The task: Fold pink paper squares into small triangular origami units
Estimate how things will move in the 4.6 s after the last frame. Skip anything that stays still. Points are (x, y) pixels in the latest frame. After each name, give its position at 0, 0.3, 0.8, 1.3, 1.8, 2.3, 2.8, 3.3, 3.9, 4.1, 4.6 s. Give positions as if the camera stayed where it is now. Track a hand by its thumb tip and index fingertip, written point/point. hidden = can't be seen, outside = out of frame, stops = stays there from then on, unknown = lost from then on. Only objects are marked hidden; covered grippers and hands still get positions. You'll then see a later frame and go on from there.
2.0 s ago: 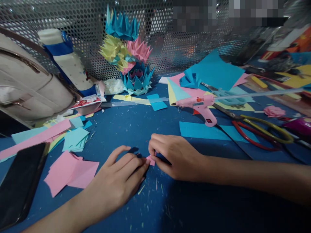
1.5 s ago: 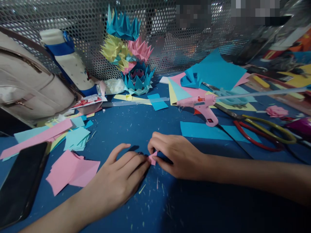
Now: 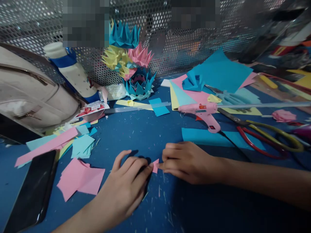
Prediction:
small folded pink paper triangle: (155, 166) (153, 164) (157, 166) (152, 162) (129, 137) stops
pink paper square: (92, 181) (92, 181) (92, 181) (92, 181) (92, 181) (91, 182) (148, 174) (154, 166) (157, 170) (156, 173) (159, 172)
left hand: (145, 176)/(155, 168) (153, 164)/(151, 162) (158, 168)/(157, 169) (154, 163)/(152, 158) (106, 140)/(105, 133) (89, 174)/(89, 172) (146, 167)/(138, 168) (148, 163)/(149, 162) (150, 163)/(149, 167) (148, 168)/(154, 169) (144, 181)/(154, 171)
right hand: (166, 169)/(159, 168) (165, 169)/(161, 168) (159, 172)/(160, 171) (157, 165)/(156, 165) (162, 161)/(154, 160) (163, 162)/(156, 166) (158, 165)/(158, 161) (161, 159)/(158, 159) (160, 164)/(161, 163) (162, 175)/(162, 171) (163, 177)/(161, 174)

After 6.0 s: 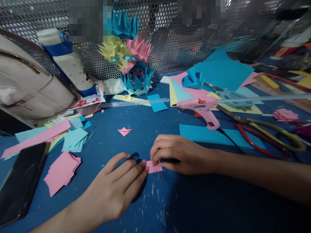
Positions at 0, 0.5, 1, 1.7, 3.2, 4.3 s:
pink paper square: (153, 167) (151, 168) (150, 168) (148, 162) (151, 171) (148, 169)
left hand: (140, 181)/(150, 169) (139, 190)/(146, 173) (137, 181)/(145, 174) (146, 165)/(142, 166) (135, 188)/(148, 175) (135, 180)/(143, 170)
right hand: (158, 164)/(155, 167) (155, 164)/(148, 163) (168, 165)/(168, 169) (154, 159)/(159, 165) (157, 178)/(151, 170) (163, 174)/(165, 170)

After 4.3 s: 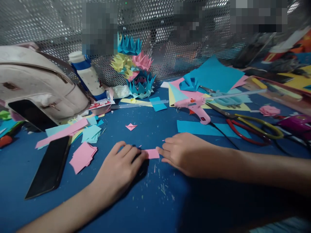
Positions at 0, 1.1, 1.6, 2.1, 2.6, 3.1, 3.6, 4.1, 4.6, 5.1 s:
left hand: (141, 159)/(147, 153) (141, 163)/(146, 160) (140, 161)/(145, 158) (140, 161)/(143, 159) (141, 161)/(145, 157) (144, 164)/(149, 156) (141, 165)/(149, 157) (140, 165)/(149, 158) (147, 159)/(148, 151) (152, 146)/(147, 145)
right hand: (164, 157)/(166, 155) (156, 151)/(155, 152) (155, 152)/(149, 153) (156, 152)/(150, 153) (155, 152)/(149, 154) (154, 152)/(149, 153) (151, 162)/(143, 150) (158, 156)/(157, 151) (154, 157)/(157, 146) (155, 147)/(156, 148)

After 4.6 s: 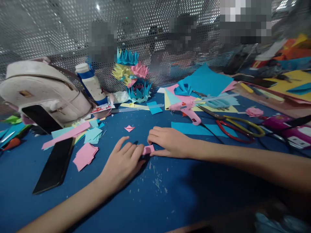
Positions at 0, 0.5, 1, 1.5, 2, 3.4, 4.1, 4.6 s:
pink paper square: (149, 150) (150, 146) (147, 149) (149, 153) (149, 155) (148, 156) (149, 157) (147, 155)
left hand: (143, 156)/(144, 149) (147, 144)/(143, 144) (139, 143)/(142, 146) (142, 147)/(144, 138) (142, 150)/(144, 154) (141, 155)/(147, 158) (143, 159)/(149, 160) (143, 168)/(152, 163)
right hand: (149, 154)/(153, 145) (150, 145)/(151, 146) (147, 142)/(149, 142) (148, 148)/(147, 143) (149, 152)/(150, 150) (157, 155)/(151, 156) (158, 156)/(150, 157) (153, 158)/(148, 155)

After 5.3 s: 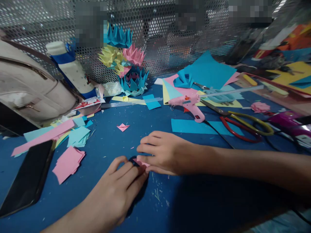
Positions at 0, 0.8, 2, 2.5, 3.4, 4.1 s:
left hand: (136, 184)/(151, 173) (143, 158)/(141, 151) (135, 159)/(145, 160) (136, 167)/(147, 164) (137, 175)/(145, 166) (140, 159)/(135, 157)
right hand: (146, 169)/(141, 161) (145, 152)/(147, 153) (154, 156)/(147, 157) (155, 159)/(148, 161) (151, 163)/(155, 159) (147, 153)/(150, 152)

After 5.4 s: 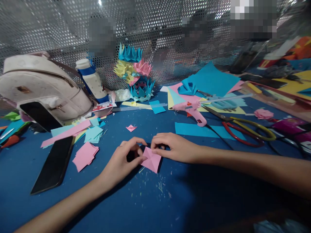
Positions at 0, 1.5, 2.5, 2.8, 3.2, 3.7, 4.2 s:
left hand: (145, 155)/(147, 146) (147, 175)/(153, 163) (146, 173)/(153, 162) (147, 172)/(154, 161) (146, 170)/(154, 160) (146, 169)/(155, 160) (145, 171)/(156, 162)
right hand: (155, 151)/(156, 154) (159, 156)/(153, 156) (159, 156)/(153, 158) (158, 157)/(153, 158) (155, 158)/(147, 155) (166, 162)/(169, 162) (154, 160)/(157, 154)

